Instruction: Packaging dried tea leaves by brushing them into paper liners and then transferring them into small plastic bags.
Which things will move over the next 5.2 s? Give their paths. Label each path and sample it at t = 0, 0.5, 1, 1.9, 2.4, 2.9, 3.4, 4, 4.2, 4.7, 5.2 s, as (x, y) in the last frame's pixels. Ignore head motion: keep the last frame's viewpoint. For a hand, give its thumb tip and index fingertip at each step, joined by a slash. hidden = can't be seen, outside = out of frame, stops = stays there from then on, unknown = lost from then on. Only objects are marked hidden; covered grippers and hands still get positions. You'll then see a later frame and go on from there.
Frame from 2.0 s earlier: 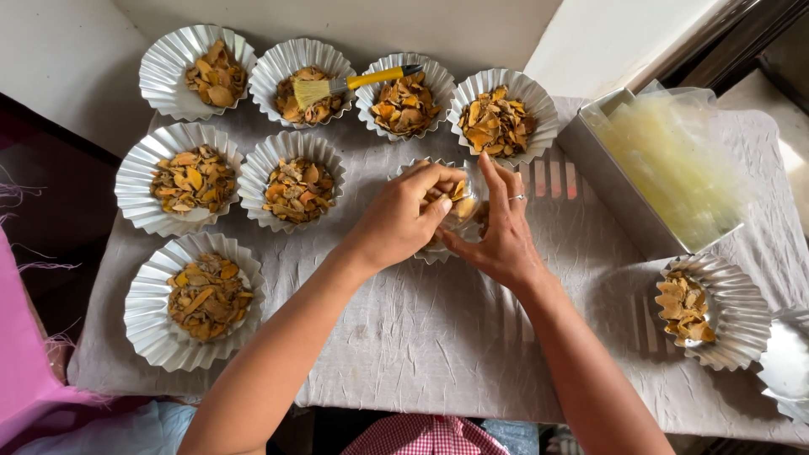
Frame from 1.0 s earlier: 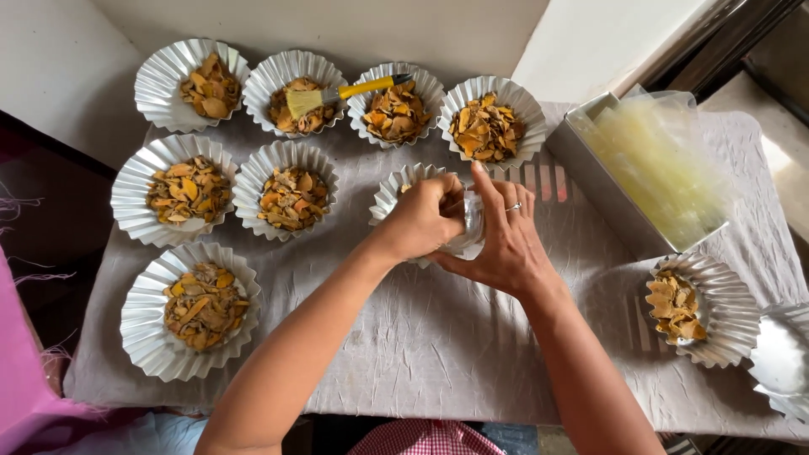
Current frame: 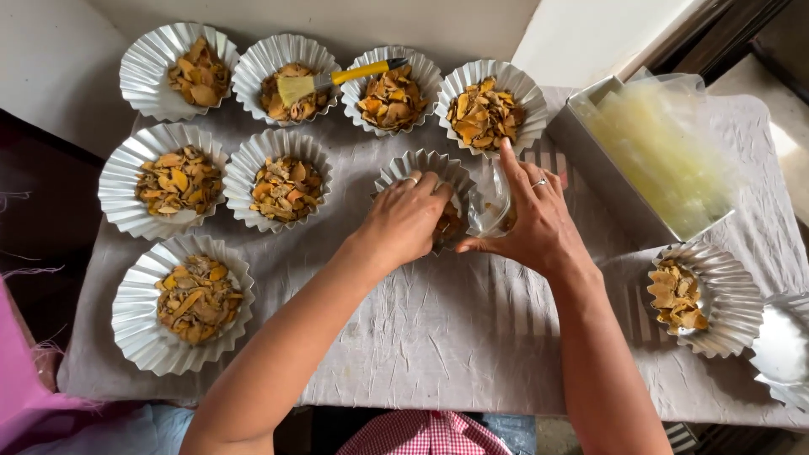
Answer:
small clear plastic bag: (490, 202) (482, 199) (471, 197) (473, 193) (472, 191) (458, 154) (457, 173) (494, 196) (514, 185) (509, 191) (495, 197)
handful of dried orange slices: (444, 220) (437, 200) (417, 203) (411, 213) hidden hidden hidden hidden hidden hidden hidden
handful of dried orange slices: hidden hidden hidden hidden hidden (430, 229) (430, 229) (430, 229) (430, 229) (443, 217) (441, 209)
left hand: (427, 222)/(443, 196) (431, 207)/(438, 199) (448, 191)/(461, 183) (458, 187)/(454, 167) (464, 223)/(463, 208) (422, 173)/(432, 171) (440, 205)/(447, 194) (499, 235)/(504, 217) (441, 210)/(448, 185) (438, 226)/(435, 186) (423, 213)/(436, 208)
right hand: (460, 255)/(507, 142) (456, 244)/(491, 154) (437, 236)/(488, 137) (441, 227)/(493, 139) (448, 215)/(489, 142) (523, 166)/(517, 154) (517, 180)/(510, 186) (476, 214)/(511, 150) (467, 229)/(537, 131) (459, 240)/(521, 133) (454, 237)/(498, 151)

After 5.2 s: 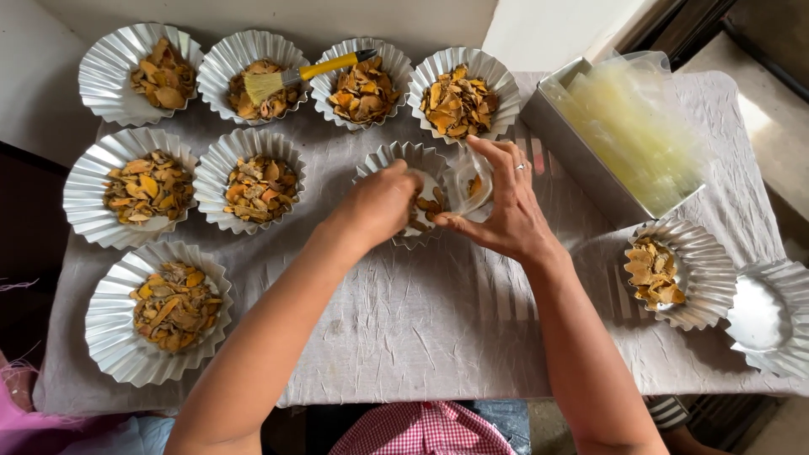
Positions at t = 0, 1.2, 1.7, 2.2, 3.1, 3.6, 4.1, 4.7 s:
small clear plastic bag: (469, 183) (446, 176) (443, 176) (478, 167) (479, 166) (467, 174) (461, 181) (476, 171)
handful of dried orange slices: (418, 200) (419, 160) (424, 180) hidden hidden hidden hidden hidden
left hand: (401, 205)/(413, 199) (420, 171)/(429, 137) (420, 160)/(432, 148) (421, 180)/(431, 177) (398, 216)/(406, 201) (400, 205)/(404, 200) (455, 170)/(450, 153) (388, 226)/(409, 192)
right hand: (432, 227)/(469, 137) (406, 219)/(452, 130) (409, 216)/(457, 128) (453, 189)/(496, 116) (442, 191)/(493, 113) (434, 203)/(478, 123) (426, 219)/(470, 137) (433, 209)/(489, 124)

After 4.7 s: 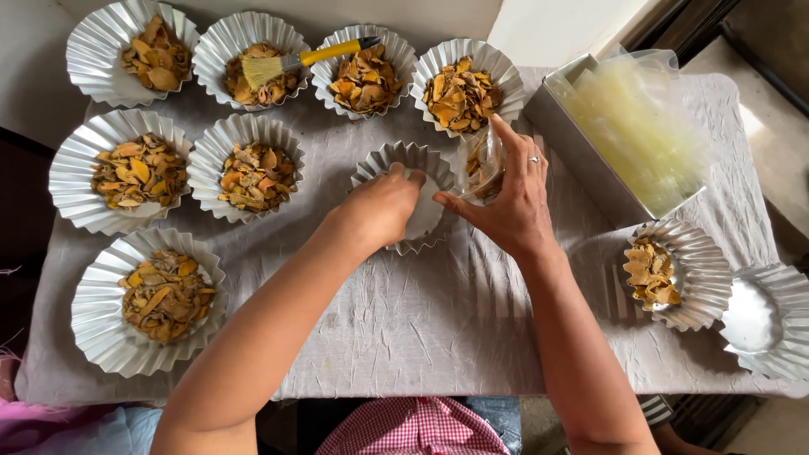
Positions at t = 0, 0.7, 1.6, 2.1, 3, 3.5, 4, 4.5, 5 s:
small clear plastic bag: (482, 166) (483, 165) (478, 169) (467, 178) (475, 171) (469, 174) (470, 175) (468, 180) (442, 134)
left hand: (389, 219)/(412, 184) (408, 206)/(419, 197) (402, 195)/(415, 191) (455, 163)/(462, 166) (407, 194)/(411, 188) (394, 192)/(391, 195) (429, 172)/(426, 178) (466, 209)/(466, 194) (407, 163)/(410, 128)
right hand: (437, 202)/(497, 118) (438, 202)/(494, 118) (440, 207)/(486, 124) (429, 217)/(471, 134) (443, 205)/(484, 125) (436, 210)/(476, 129) (434, 212)/(478, 127) (452, 203)/(472, 133) (513, 145)/(504, 135)

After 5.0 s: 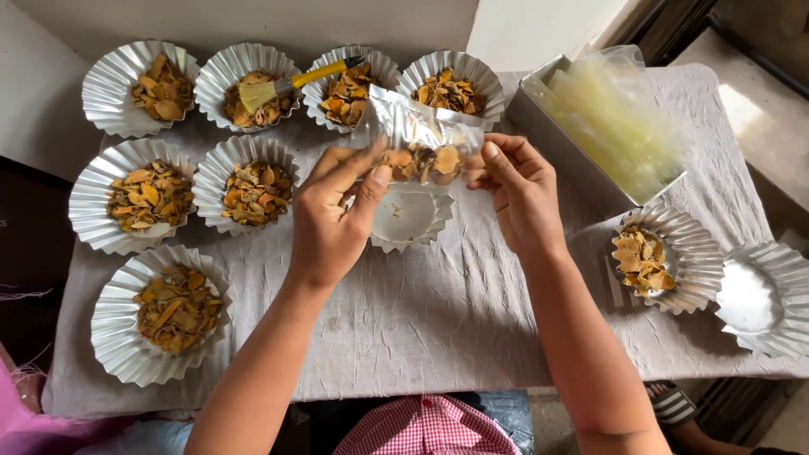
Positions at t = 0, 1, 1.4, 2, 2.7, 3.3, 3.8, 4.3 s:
small clear plastic bag: (421, 142) (425, 128) (441, 132) (434, 145) (428, 147) (429, 148) (443, 214) (431, 236)
dried orange slice: hidden (352, 287) (352, 287) (362, 287) (376, 144) hidden hidden hidden
left hand: (387, 170)/(387, 138) (391, 153)/(398, 130) (350, 246)/(349, 239) (356, 303)/(357, 300) (388, 140)/(384, 146) (414, 166)/(417, 143) (425, 221)/(424, 204) (428, 223)/(423, 227)
right hand: (490, 147)/(483, 139) (482, 156)/(476, 165) (491, 149)/(488, 160) (485, 153)/(480, 163) (480, 155)/(476, 164) (471, 160)/(466, 170) (454, 180)/(448, 200) (434, 212)/(429, 215)

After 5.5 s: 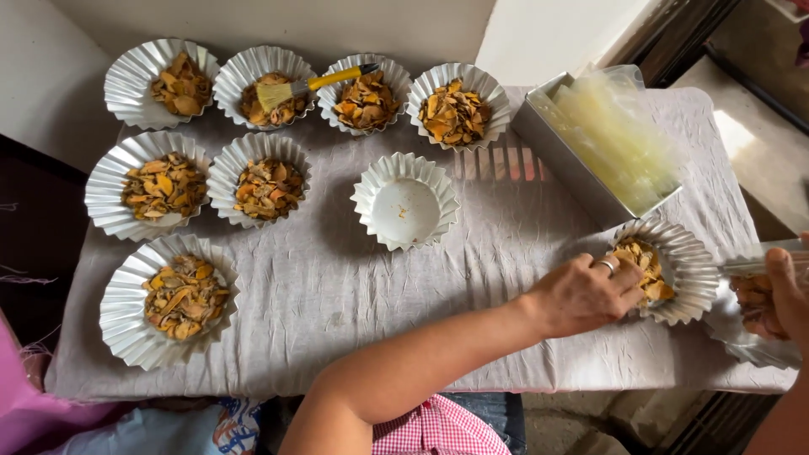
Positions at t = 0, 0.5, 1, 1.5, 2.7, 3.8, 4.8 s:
small clear plastic bag: (761, 288) (754, 287) (744, 285) (730, 283) stops
fluted metal tin: (404, 201) (404, 201) (404, 201) (443, 198) (467, 184) stops
fluted metal tin: (665, 269) (517, 327) (314, 283) (327, 258) (370, 179) stops
yellow-handled brush: (316, 83) (316, 83) (316, 83) (316, 83) (316, 83) (285, 78) (283, 153)
left hand: (624, 290)/(623, 285) (490, 363)/(484, 352) (301, 336)/(301, 337) (316, 313)/(314, 301) (306, 136)/(317, 126) (306, 112)/(282, 79) (319, 160)/(295, 149)

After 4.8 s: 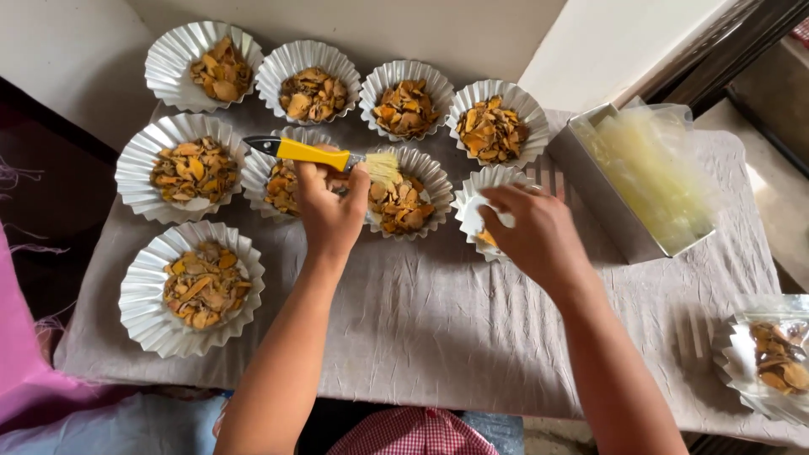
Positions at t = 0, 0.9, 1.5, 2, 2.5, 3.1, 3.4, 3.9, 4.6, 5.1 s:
yellow-handled brush: (322, 157) (358, 183) (340, 177) (340, 174) (319, 172) (329, 166) (326, 169) (316, 165) (309, 173) (298, 182)
dried orange slice: hidden hidden hidden (411, 190) (425, 180) (485, 220) hidden hidden hidden hidden
left hand: (357, 167)/(336, 154) (384, 182)/(365, 170) (366, 176)/(353, 166) (366, 173)/(353, 166) (367, 180)/(350, 164) (360, 179)/(347, 161) (353, 176)/(340, 161) (361, 172)/(345, 155) (344, 163)/(327, 155) (344, 167)/(321, 162)
right hand: (477, 216)/(474, 201) (423, 192)/(422, 181) (479, 205)/(477, 193) (408, 203)/(418, 193) (424, 194)/(425, 181) (484, 201)/(481, 184) (415, 191)/(404, 186) (437, 180)/(434, 172) (414, 191)/(408, 181) (406, 172)/(405, 156)

